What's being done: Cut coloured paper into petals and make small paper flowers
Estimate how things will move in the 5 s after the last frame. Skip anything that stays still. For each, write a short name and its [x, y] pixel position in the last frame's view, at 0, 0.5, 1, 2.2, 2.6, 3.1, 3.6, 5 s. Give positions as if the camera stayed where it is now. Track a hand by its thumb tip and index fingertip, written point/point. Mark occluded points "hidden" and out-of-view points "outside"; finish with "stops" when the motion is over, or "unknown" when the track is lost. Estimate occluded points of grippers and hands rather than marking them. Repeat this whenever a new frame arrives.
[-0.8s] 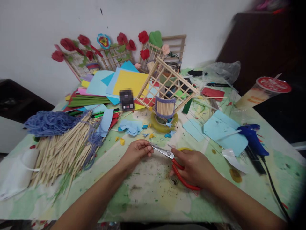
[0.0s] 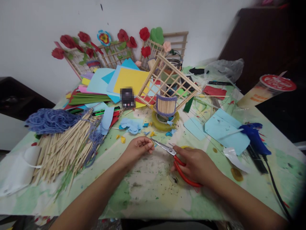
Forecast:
left hand: [154, 143]/[152, 145] [151, 139]/[148, 138] [154, 144]/[150, 141] [155, 146]/[150, 143] [155, 146]/[150, 144] [154, 147]/[151, 143] [155, 147]/[152, 145] [151, 140]/[149, 138]
right hand: [173, 164]/[172, 148] [169, 166]/[171, 147] [170, 166]/[170, 146] [169, 168]/[169, 147] [168, 169]/[169, 148] [166, 172]/[169, 149] [170, 166]/[171, 147] [173, 162]/[172, 145]

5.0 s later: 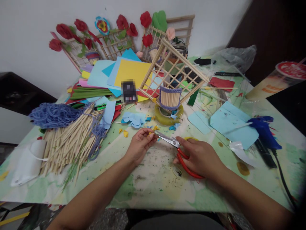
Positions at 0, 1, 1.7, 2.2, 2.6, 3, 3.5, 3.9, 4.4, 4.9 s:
scissors with red and yellow handles: [180, 148] [178, 149] [178, 150] [180, 148] [185, 142] [185, 138] [190, 139] stops
small yellow paper flower cutout: [154, 134] [154, 136] [154, 136] [155, 135] [154, 131] [155, 137] [158, 141] [161, 143] [162, 143] [163, 142]
left hand: [155, 134]/[152, 132] [156, 136]/[153, 133] [156, 137]/[153, 134] [156, 136]/[153, 133] [155, 133]/[154, 132] [157, 136]/[155, 136] [159, 140]/[158, 140] [162, 142]/[160, 142] [160, 141]/[160, 141] [162, 145]/[163, 144]
right hand: [177, 156]/[176, 139] [174, 160]/[174, 140] [174, 160]/[174, 140] [177, 155]/[177, 140] [187, 147]/[184, 133] [184, 137]/[185, 130] [160, 141]/[158, 144] [161, 143]/[164, 147] [163, 142]/[165, 147] [165, 142]/[168, 147]

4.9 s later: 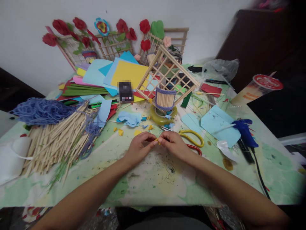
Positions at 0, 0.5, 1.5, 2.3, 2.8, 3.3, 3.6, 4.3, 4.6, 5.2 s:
right hand: [159, 140]/[162, 145] [161, 141]/[164, 145] [159, 141]/[158, 136] [156, 139]/[161, 147] [158, 144]/[160, 146] [160, 141]/[162, 141] [160, 141]/[160, 141] [161, 139]/[160, 140] [159, 143]/[156, 142] [156, 142]/[158, 144]

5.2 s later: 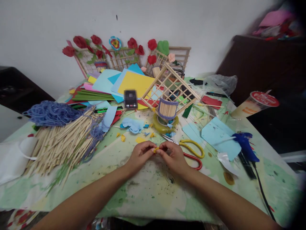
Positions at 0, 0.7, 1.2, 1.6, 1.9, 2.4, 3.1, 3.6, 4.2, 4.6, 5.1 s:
scissors with red and yellow handles: [181, 145] [178, 146] [179, 146] [176, 142] [175, 142] [175, 142] [175, 142] [175, 142] [175, 142] [174, 141] [172, 142]
small yellow paper flower cutout: [156, 150] [150, 140] [151, 142] [151, 143] [157, 155] [161, 162] [160, 157] [163, 156] [161, 155] [158, 149] [152, 142]
left hand: [156, 149]/[156, 150] [152, 140]/[149, 138] [155, 144]/[150, 140] [155, 146]/[152, 140] [156, 156]/[160, 149] [161, 160]/[164, 159] [160, 153]/[160, 153] [164, 160]/[167, 157] [162, 156]/[163, 155] [158, 149]/[159, 150] [153, 140]/[150, 140]
right hand: [158, 150]/[159, 152] [179, 148]/[183, 145] [186, 153]/[182, 143] [181, 150]/[178, 138] [164, 156]/[166, 155] [165, 160]/[163, 161] [161, 159]/[163, 160] [164, 154]/[166, 155] [163, 153]/[165, 159] [175, 151]/[176, 145] [184, 153]/[180, 145]

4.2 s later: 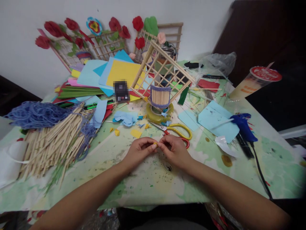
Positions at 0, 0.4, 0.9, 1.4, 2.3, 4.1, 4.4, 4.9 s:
scissors with red and yellow handles: [170, 130] [168, 129] [168, 131] [165, 137] [165, 141] [169, 140] [172, 136] [171, 136]
small yellow paper flower cutout: [156, 144] [153, 140] [146, 133] [144, 132] [142, 133] [145, 133] stops
left hand: [157, 146]/[158, 145] [153, 139]/[154, 140] [146, 131]/[144, 131] [145, 129]/[141, 125] [145, 132]/[142, 122] [146, 130]/[142, 122] [145, 129]/[143, 123] [146, 130]/[144, 130]
right hand: [158, 143]/[160, 148] [171, 139]/[171, 133] [180, 141]/[176, 132] [167, 145]/[164, 133] [165, 151]/[163, 138] [169, 146]/[166, 136] [173, 142]/[171, 135] [173, 141]/[170, 134]

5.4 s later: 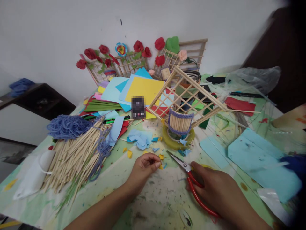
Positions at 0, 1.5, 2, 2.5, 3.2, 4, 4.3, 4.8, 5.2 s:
scissors with red and yellow handles: [191, 171] [195, 165] stops
small yellow paper flower cutout: [160, 165] [167, 177] [169, 176] [171, 179] [171, 183] [169, 181] [169, 183] [132, 148] [140, 156]
left hand: [161, 163]/[159, 162] [167, 179]/[164, 178] [167, 177]/[170, 171] [168, 178]/[172, 175] [172, 189]/[174, 181] [169, 181]/[165, 185] [171, 184]/[168, 189] [135, 149]/[134, 148] [133, 153]/[136, 151]
right hand: [195, 179]/[189, 167] [168, 175]/[171, 187] [171, 177]/[174, 187] [174, 179]/[176, 189] [173, 179]/[183, 192] [174, 179]/[177, 189] [172, 181]/[175, 191] stops

